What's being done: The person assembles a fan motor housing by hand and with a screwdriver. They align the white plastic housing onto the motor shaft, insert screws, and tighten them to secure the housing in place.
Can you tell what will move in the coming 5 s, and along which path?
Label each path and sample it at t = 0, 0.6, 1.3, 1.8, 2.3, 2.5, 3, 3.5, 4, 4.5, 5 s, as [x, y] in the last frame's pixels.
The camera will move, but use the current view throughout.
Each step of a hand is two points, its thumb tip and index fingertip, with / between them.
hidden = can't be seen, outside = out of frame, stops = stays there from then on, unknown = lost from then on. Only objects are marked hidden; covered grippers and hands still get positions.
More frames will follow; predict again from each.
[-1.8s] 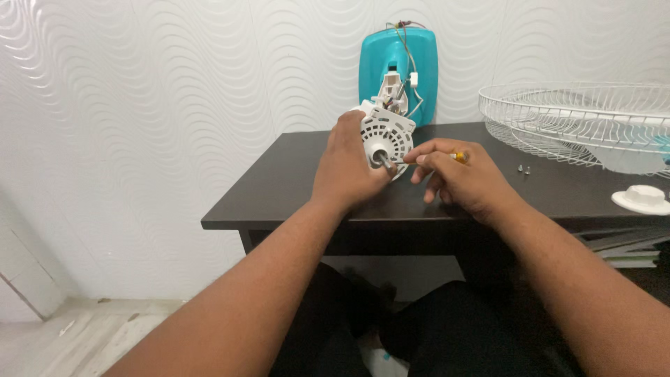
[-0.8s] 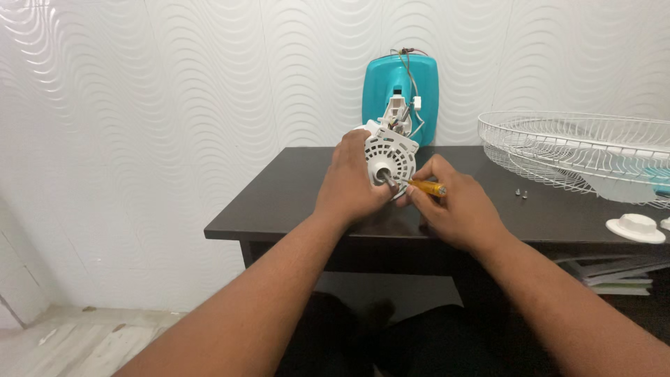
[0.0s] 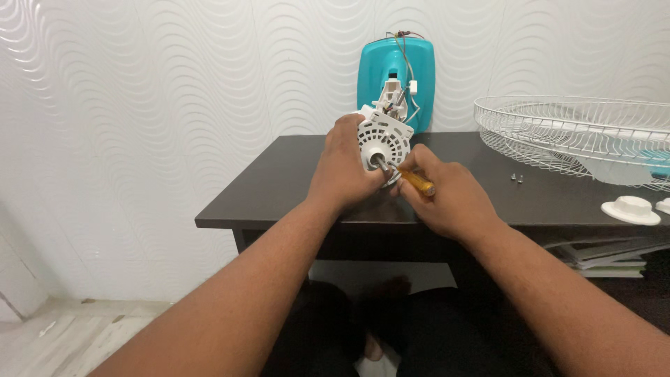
right hand: [401, 182]/[407, 170] [400, 182]/[405, 170] [402, 186]/[407, 172] [402, 184]/[407, 171] [401, 187]/[409, 173] [401, 185]/[408, 172] [401, 184]/[410, 172] [395, 183]/[405, 174] [404, 175]/[422, 180] [403, 176]/[415, 177] [400, 176]/[403, 176]

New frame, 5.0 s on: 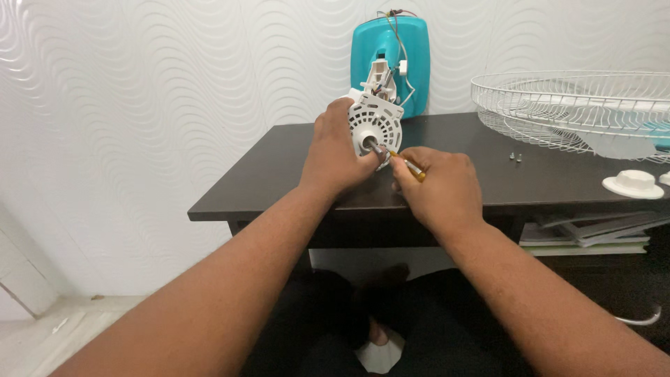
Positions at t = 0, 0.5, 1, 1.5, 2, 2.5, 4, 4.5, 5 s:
yellow-handled screwdriver: [405, 164] [399, 169] [401, 166] [393, 157] [401, 164] [404, 165] [403, 169] [404, 170] [412, 172]
left hand: [380, 151]/[347, 98] [378, 152]/[347, 100] [378, 151]/[347, 98] [380, 154]/[347, 101] [370, 148]/[348, 100] [389, 139]/[349, 102] [373, 149]/[347, 103] [364, 121]/[351, 104] [366, 121]/[351, 102]
right hand: [392, 159]/[396, 160] [382, 161]/[385, 152] [393, 166]/[393, 150] [399, 152]/[407, 166] [396, 169]/[397, 153] [397, 170]/[398, 153] [395, 166]/[406, 165] [393, 168]/[399, 165] [394, 161]/[409, 156]

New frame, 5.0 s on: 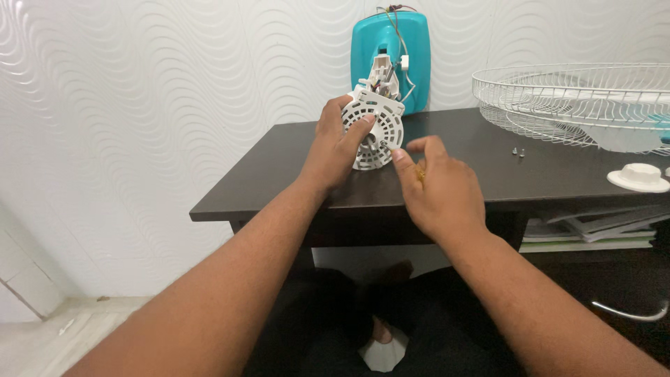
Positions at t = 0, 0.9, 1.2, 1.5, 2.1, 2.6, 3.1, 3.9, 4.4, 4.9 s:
yellow-handled screwdriver: [415, 170] [406, 163] [413, 166] [409, 162] [408, 168] [407, 164] [409, 168] [403, 169] [401, 175] [403, 176]
right hand: [397, 158]/[412, 153] [401, 165]/[410, 161] [396, 161]/[412, 159] [402, 165]/[406, 153] [399, 173]/[400, 160] [402, 171]/[403, 157] [397, 167]/[397, 154] [390, 170]/[396, 162] [389, 176]/[388, 168] [391, 178]/[389, 165]

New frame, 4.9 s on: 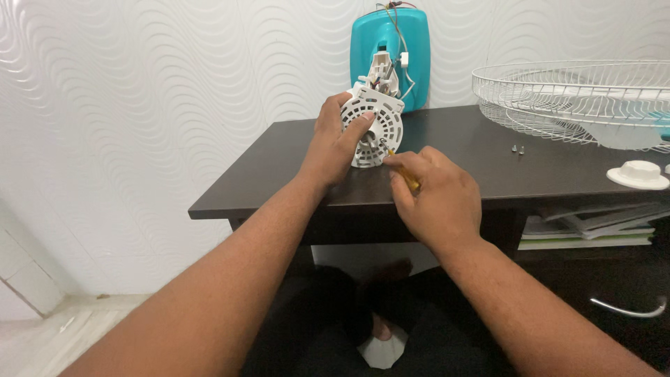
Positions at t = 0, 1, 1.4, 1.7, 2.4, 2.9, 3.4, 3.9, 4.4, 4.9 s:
yellow-handled screwdriver: [403, 173] [402, 169] [392, 175] [378, 172] [373, 173] stops
right hand: [392, 175]/[389, 162] [395, 173]/[394, 158] [389, 181]/[389, 167] [387, 176]/[387, 165] [378, 139]/[391, 142] [380, 144]/[391, 145] [380, 146]/[394, 150] [382, 146]/[392, 142] [380, 141]/[392, 145] [380, 147]/[396, 147]

